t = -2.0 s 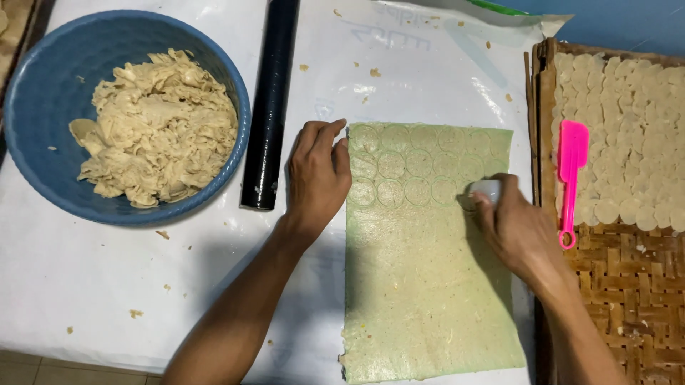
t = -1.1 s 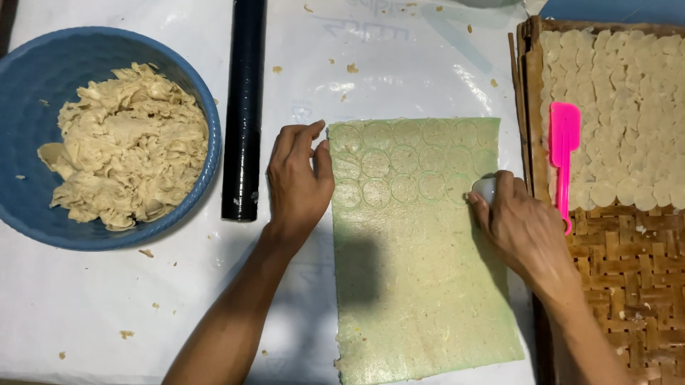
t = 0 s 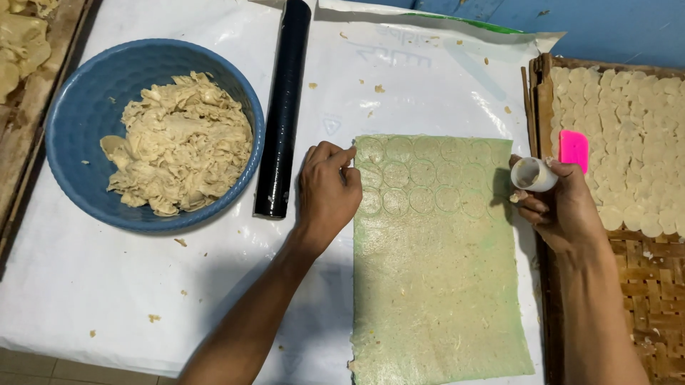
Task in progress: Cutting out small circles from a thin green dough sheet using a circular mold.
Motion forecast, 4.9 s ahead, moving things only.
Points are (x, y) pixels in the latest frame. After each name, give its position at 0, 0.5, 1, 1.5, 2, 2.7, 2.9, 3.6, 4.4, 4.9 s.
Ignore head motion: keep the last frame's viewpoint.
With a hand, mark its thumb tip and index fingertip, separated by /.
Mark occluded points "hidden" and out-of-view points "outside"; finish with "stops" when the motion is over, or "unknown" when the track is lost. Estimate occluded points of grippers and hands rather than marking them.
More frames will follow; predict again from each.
small white circular mold: (532, 174) (536, 160) (395, 220) (358, 217) (366, 218) (386, 219) (384, 218) (428, 212) (410, 218) (416, 215)
left hand: (345, 172)/(354, 156) (343, 170)/(357, 146) (331, 160)/(340, 139) stops
right hand: (548, 161)/(512, 159) (554, 145)/(510, 146) (383, 234)/(397, 208) (344, 228)/(372, 210) (358, 230)/(371, 213) (375, 232)/(396, 208) (374, 233)/(393, 210) (424, 223)/(438, 203) (402, 226)/(423, 211) (409, 226)/(425, 208)

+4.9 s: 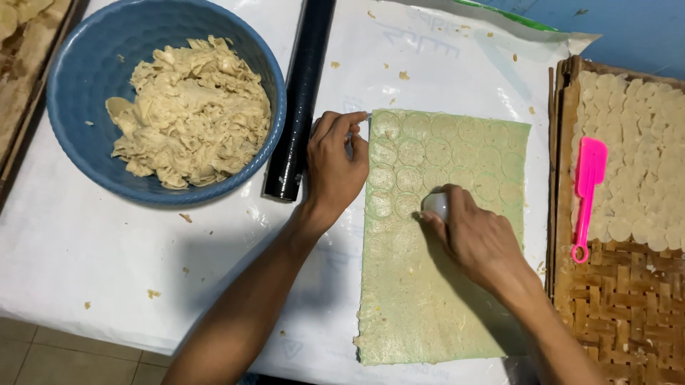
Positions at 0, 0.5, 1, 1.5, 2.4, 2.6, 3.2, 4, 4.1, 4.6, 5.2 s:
small white circular mold: (436, 205) (467, 214) (456, 210) (465, 207) (483, 213) (483, 211) (522, 225) (537, 246) (509, 307) outside (432, 237)
thin green dough sheet: (443, 233) (443, 233) (443, 233) (443, 233) (443, 233) (443, 233) (443, 233) (443, 233) (443, 233) (440, 237) (446, 201)
right hand: (429, 216)/(445, 199) (459, 221)/(481, 203) (450, 216)/(470, 204) (459, 214)/(475, 205) (474, 215)/(498, 213) (474, 210)/(500, 212) (513, 230)/(534, 215) (530, 246)/(553, 244) (508, 316)/(513, 295) outside/(447, 379) (420, 247)/(447, 217)

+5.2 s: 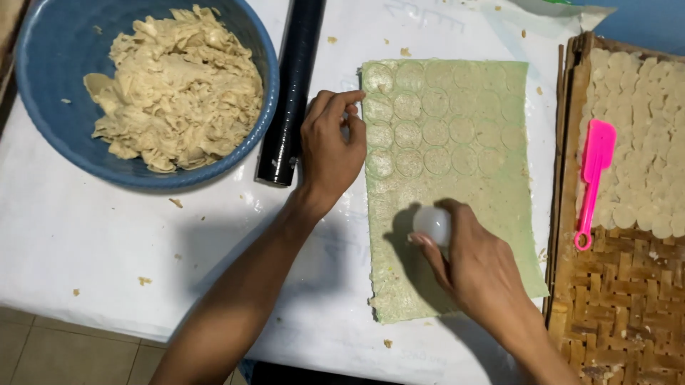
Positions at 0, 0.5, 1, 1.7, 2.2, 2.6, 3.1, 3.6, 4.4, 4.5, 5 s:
small white circular mold: (432, 226) (379, 188) (398, 184) (468, 148) (465, 158) (448, 168) (465, 172) (439, 196) (408, 190) (407, 185) (423, 185)
left hand: (352, 117)/(362, 96) (349, 113)/(360, 97) (349, 113)/(361, 98) (408, 158)/(413, 148) (404, 145)/(410, 135) (405, 144)/(406, 138) (332, 77)/(339, 65) (212, 75)/(217, 67) (200, 74)/(205, 54) (214, 67)/(217, 75) (192, 72)/(197, 48)
right hand: (420, 236)/(448, 205) (365, 194)/(396, 180) (394, 200)/(405, 178) (515, 136)/(439, 143) (504, 154)/(462, 139) (490, 159)/(441, 143) (499, 163)/(459, 156) (426, 205)/(454, 179) (398, 199)/(422, 172) (394, 191)/(422, 177) (418, 189)/(433, 183)

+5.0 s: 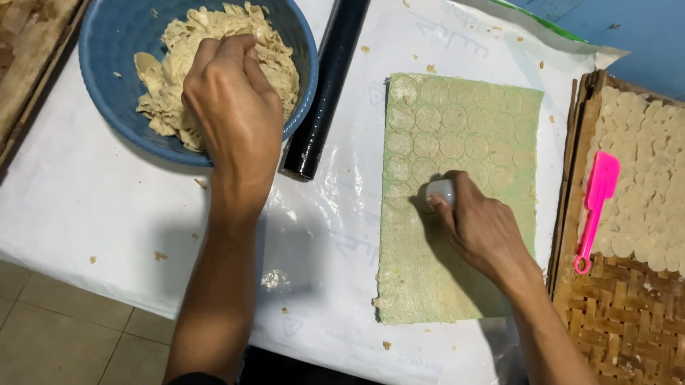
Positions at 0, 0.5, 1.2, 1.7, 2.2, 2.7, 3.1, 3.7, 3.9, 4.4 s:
small white circular mold: (441, 194) (478, 212) (461, 203) (453, 200) (455, 198) (520, 203) (490, 206) (481, 199) stops
left hand: (243, 61)/(251, 39) (405, 105)/(406, 106) (386, 101)/(396, 95) (388, 106)/(392, 105) (388, 114)/(392, 115) (395, 105)/(391, 101) (379, 102)/(386, 79) (388, 105)/(392, 98) (387, 107)/(392, 103) (386, 99)/(392, 91)
right hand: (436, 196)/(450, 192) (472, 212)/(487, 202) (459, 213)/(471, 186) (448, 205)/(463, 194) (450, 204)/(463, 194) (520, 200)/(535, 196) (481, 213)/(505, 192) (477, 207)/(494, 197) (475, 203)/(495, 198) (472, 199)/(495, 197)

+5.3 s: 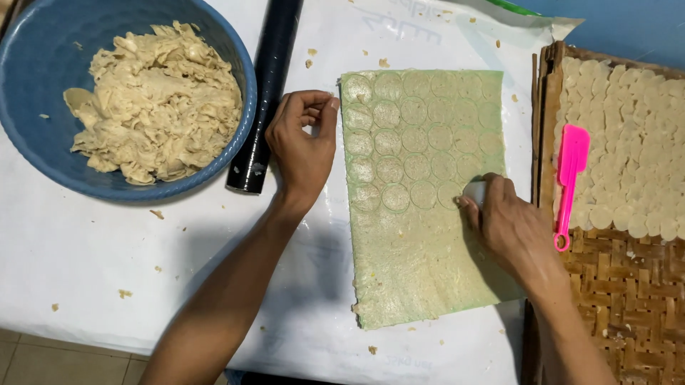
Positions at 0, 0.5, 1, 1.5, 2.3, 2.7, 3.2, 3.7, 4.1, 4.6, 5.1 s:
small white circular mold: (475, 194) (471, 192) (516, 201) (500, 194) (454, 329) (439, 338) (446, 292) (376, 193) (369, 193) (369, 190) (384, 187)
thin green dough sheet: (428, 194) (428, 194) (428, 194) (428, 194) (428, 194) (428, 197) (423, 152) stops
left hand: (335, 105)/(328, 103) (317, 100)/(320, 97) (332, 94)/(326, 117) (321, 103)/(324, 84) (317, 106)/(315, 87) (325, 102)/(324, 95) (323, 100)/(324, 97) (327, 100)/(331, 104) (329, 108)/(333, 109) (329, 113)/(340, 117) (333, 95)/(332, 111)
right hand: (464, 195)/(489, 188) (464, 197)/(485, 195) (508, 201)/(534, 183) (487, 193)/(517, 201) (446, 339)/(458, 324) (428, 351)/(440, 323) (438, 299)/(457, 279) (366, 205)/(387, 178) (361, 202)/(383, 185) (362, 196)/(384, 186) (373, 197)/(393, 184)

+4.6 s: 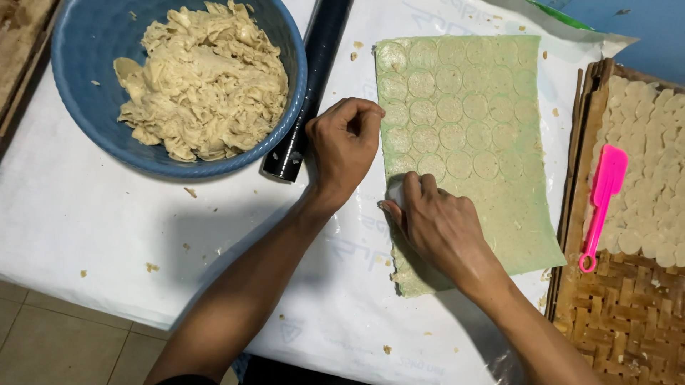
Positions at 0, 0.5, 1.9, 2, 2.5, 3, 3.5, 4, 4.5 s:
small white circular mold: (398, 192) (414, 192) (430, 190) (446, 190) (463, 198) (452, 191) (511, 188) (486, 193) (481, 185)
left hand: (371, 111)/(382, 116) (379, 94)/(375, 109) (370, 106)/(376, 111) (368, 105)/(377, 108) (376, 99)/(380, 97) (359, 93)/(368, 81) (375, 101)/(375, 97) (368, 100)/(368, 92) (363, 99)/(367, 96)
right hand: (391, 198)/(413, 191) (402, 200)/(422, 190) (421, 196)/(439, 181) (445, 195)/(457, 185) (460, 206)/(475, 180) (448, 199)/(464, 183) (510, 184)/(528, 177) (476, 201)/(497, 176) (475, 193)/(493, 185)

